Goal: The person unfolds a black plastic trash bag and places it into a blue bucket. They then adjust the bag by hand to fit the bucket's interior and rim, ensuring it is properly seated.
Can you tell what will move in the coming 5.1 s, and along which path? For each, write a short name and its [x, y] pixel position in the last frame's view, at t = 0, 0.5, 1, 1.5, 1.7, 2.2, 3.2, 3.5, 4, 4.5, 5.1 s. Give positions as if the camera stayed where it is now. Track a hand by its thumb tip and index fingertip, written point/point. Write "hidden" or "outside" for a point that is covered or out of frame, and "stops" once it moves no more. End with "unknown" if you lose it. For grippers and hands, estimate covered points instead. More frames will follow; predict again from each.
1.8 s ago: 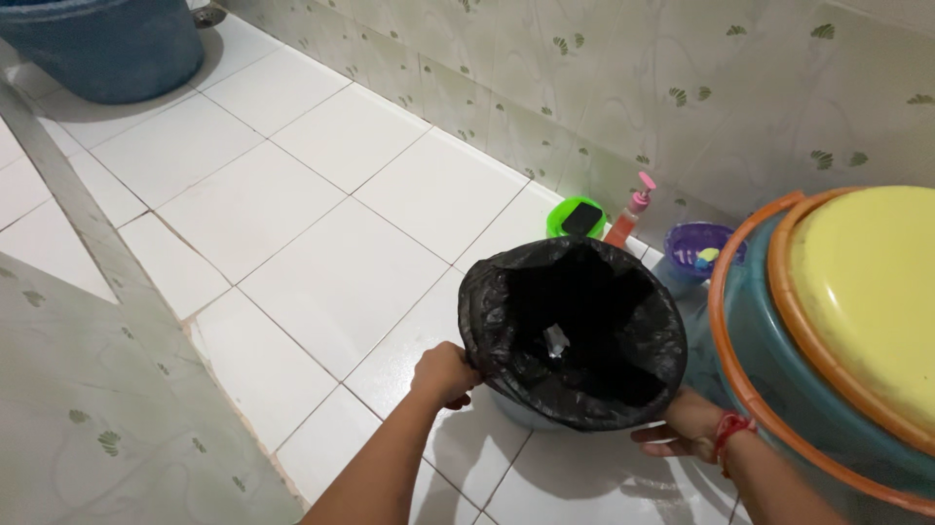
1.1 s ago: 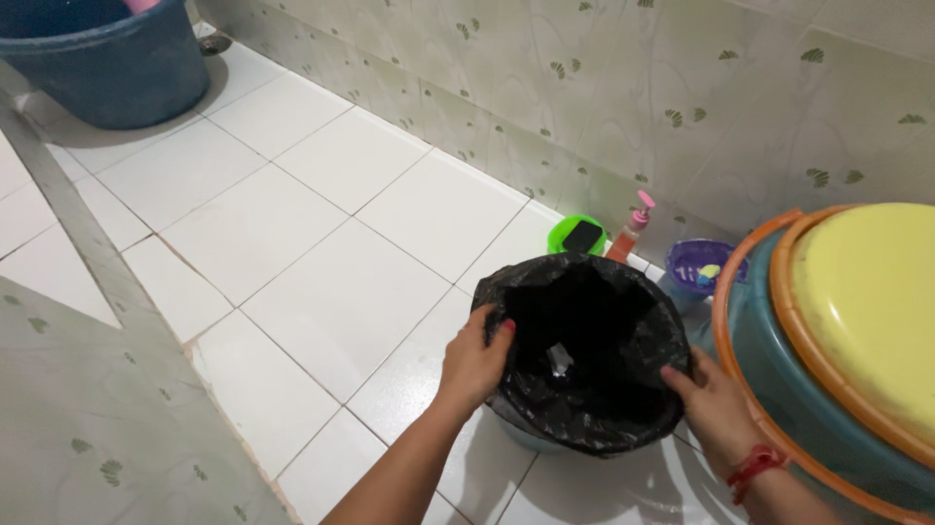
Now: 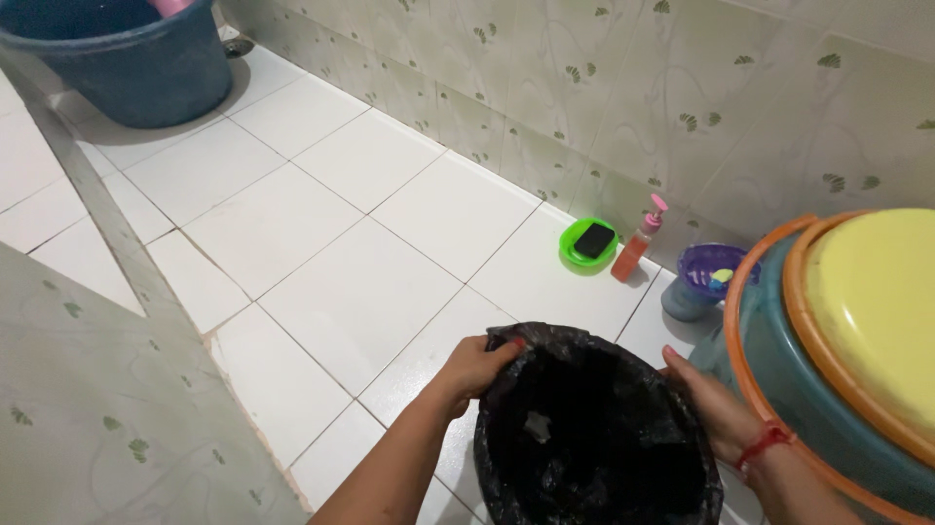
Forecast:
black plastic trash bag: [596, 435] [591, 443] [587, 442] [584, 455] [600, 450] [611, 456] [628, 459] [601, 471] [601, 466] [597, 449] [593, 420]
light blue bucket: [593, 442] [588, 452] [587, 450] [584, 464] [600, 459] [608, 459] [610, 435] [569, 415] [560, 415] [558, 407] [593, 429]
left hand: [521, 344]/[519, 357] [508, 361]/[489, 376] [539, 346]/[524, 324] [530, 380]/[551, 352] [532, 376]/[551, 350] [565, 385]/[567, 323] [563, 384]/[577, 331] [547, 384]/[564, 324] [545, 384]/[566, 352] [534, 376]/[555, 338] [499, 369]/[509, 342]
right hand: [664, 352]/[638, 381] [653, 392]/[641, 398] [649, 345]/[651, 327] [581, 376]/[582, 357] [621, 392]/[621, 388] [627, 369]/[606, 353] [651, 369]/[607, 345] [604, 373]/[570, 358] [607, 372]/[580, 347] [630, 368]/[630, 352] [685, 347]/[669, 365]

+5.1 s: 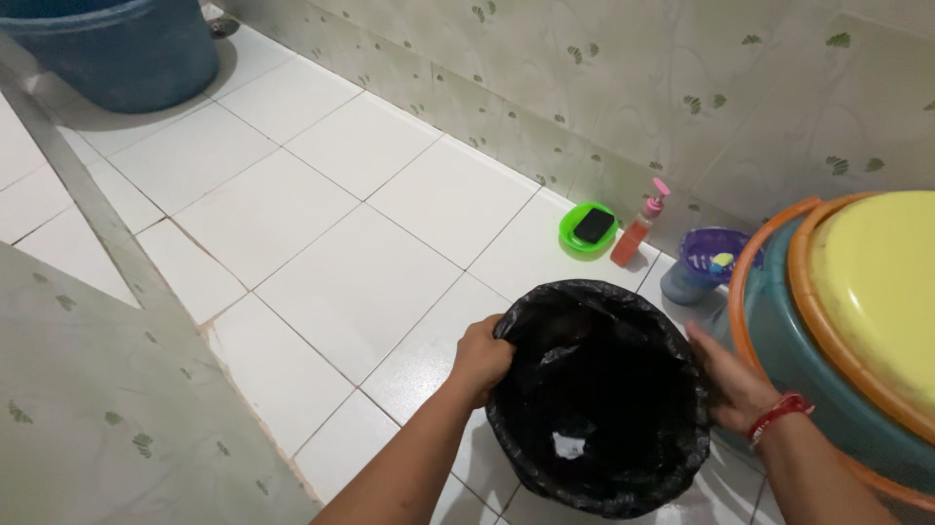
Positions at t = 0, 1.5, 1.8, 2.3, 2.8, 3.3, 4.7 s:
black plastic trash bag: [599, 397] [628, 397] [635, 410] [640, 412] [643, 392] [643, 391] [621, 400]
light blue bucket: [599, 405] [625, 405] [633, 421] [638, 422] [641, 401] [641, 401] [622, 407]
left hand: [507, 347]/[516, 321] [534, 324]/[529, 347] [537, 351]/[536, 375] [540, 346]/[530, 369] [525, 344]/[521, 365] [542, 337]/[530, 365] [566, 332]/[583, 325]
right hand: [690, 324]/[673, 343] [534, 411]/[534, 409] [549, 398]/[551, 401] [558, 376]/[546, 392] [534, 419]/[545, 423] [547, 375]/[553, 381] [576, 380]/[580, 370]

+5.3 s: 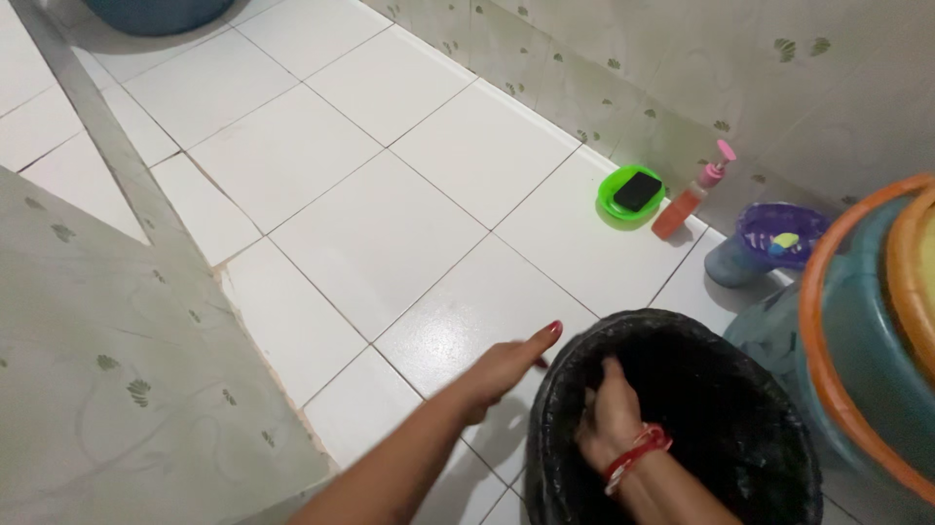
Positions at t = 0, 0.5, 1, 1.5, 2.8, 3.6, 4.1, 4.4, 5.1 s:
black plastic trash bag: [673, 429] [689, 410] [687, 419] [682, 416] [678, 429] [663, 390] [668, 398] stops
light blue bucket: [671, 437] [683, 419] [676, 429] [674, 427] [675, 440] [663, 398] [668, 408] stops
left hand: [562, 331]/[553, 359] [575, 339]/[604, 372] [592, 348]/[592, 364] [579, 349]/[561, 367] [576, 354]/[559, 372] [546, 281]/[549, 304] [564, 310]/[593, 355] [551, 349]/[583, 382] [572, 287]/[589, 286]
right hand: [608, 355]/[572, 365] [605, 355]/[558, 352] [592, 369]/[567, 373] [566, 387]/[552, 390] [580, 379]/[565, 376] [578, 359]/[567, 356] [568, 357]/[554, 353] [542, 383]/[531, 396] [616, 360]/[624, 351]

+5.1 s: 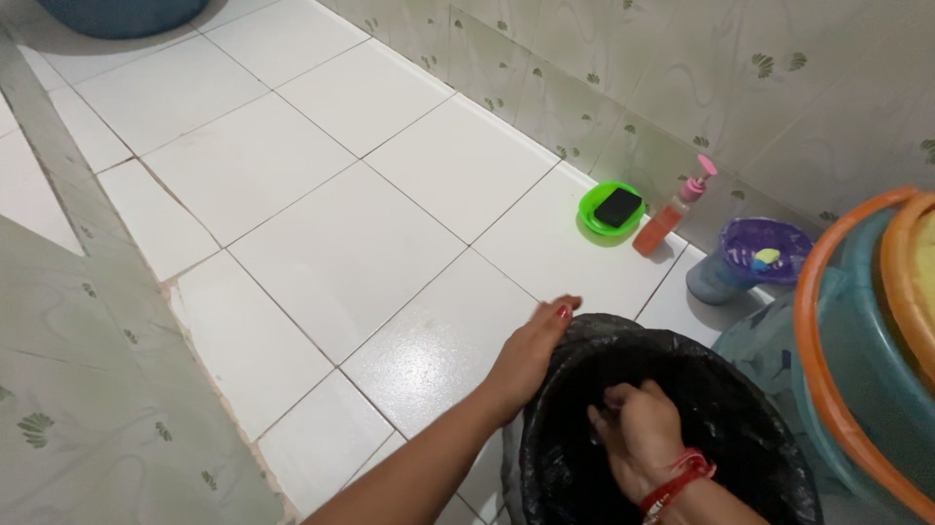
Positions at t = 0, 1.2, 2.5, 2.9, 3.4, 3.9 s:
black plastic trash bag: [663, 432] [684, 429] [692, 410] [696, 399] stops
light blue bucket: [663, 442] [682, 441] [689, 421] [692, 410] stops
left hand: [561, 310]/[577, 310] [541, 373]/[534, 383] [553, 351]/[547, 382] [551, 357]/[546, 383] [553, 358]/[546, 384] [547, 364]/[541, 395]
right hand: [606, 389]/[614, 379] [554, 395]/[538, 399] [585, 408]/[577, 401] [582, 430]/[579, 417] [566, 409]/[564, 405] [581, 424]/[584, 421]

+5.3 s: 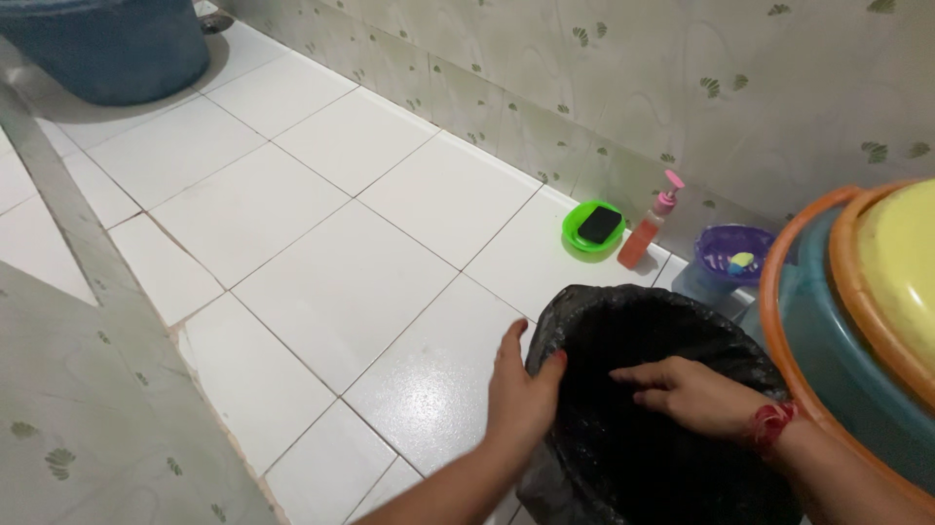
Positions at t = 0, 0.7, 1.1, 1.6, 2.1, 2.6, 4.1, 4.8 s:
light blue bucket: [665, 423] [656, 427] [655, 413] [665, 417] [662, 419] [661, 405] [641, 399] [650, 416]
left hand: [557, 355]/[517, 319] [552, 395]/[497, 342] [562, 336]/[538, 283] [557, 360]/[549, 322] [566, 364]/[567, 305] [546, 343]/[581, 381] [563, 370]/[582, 334] [571, 356]/[547, 310]
right hand: [635, 400]/[609, 373] [626, 412]/[603, 382] [628, 428]/[588, 403] [631, 428]/[593, 404] [549, 400]/[535, 386] [531, 398]/[522, 409] [540, 414]/[530, 421] [632, 416]/[603, 390]

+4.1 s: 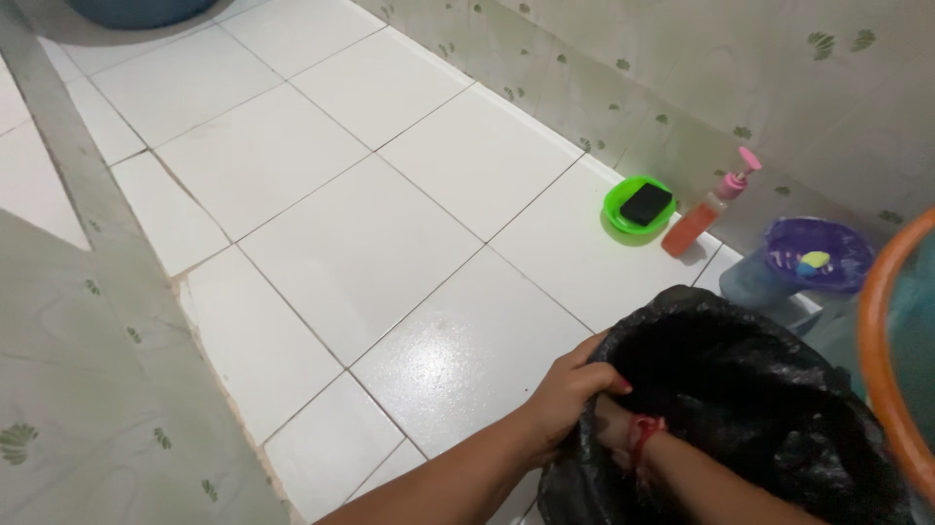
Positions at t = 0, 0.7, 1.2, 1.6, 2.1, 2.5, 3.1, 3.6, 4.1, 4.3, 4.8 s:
black plastic trash bag: [719, 420] [721, 440] [722, 423] [733, 415] [713, 435] [725, 442] [712, 447] [738, 463] [730, 456] [717, 461] [719, 461]
light blue bucket: [716, 430] [723, 451] [734, 432] [745, 424] [723, 446] [735, 453] [719, 458] [742, 475] [734, 466] stops
left hand: [620, 382]/[642, 338] [630, 366]/[600, 303] [645, 363]/[692, 323] [674, 347]/[677, 342] [664, 347]/[749, 340] [674, 358]/[719, 335] [657, 356]/[716, 334] [675, 346]/[707, 290] [711, 431]/[731, 406] [702, 444]/[721, 417] [682, 449]/[710, 419]
right hand: [569, 412]/[556, 417] [684, 435]/[649, 399] [635, 418]/[640, 414] [619, 445]/[630, 441] [617, 430]/[625, 423] [614, 424]/[621, 416] [654, 419]/[647, 399] [764, 416]/[749, 397] [818, 426]/[786, 389] stops

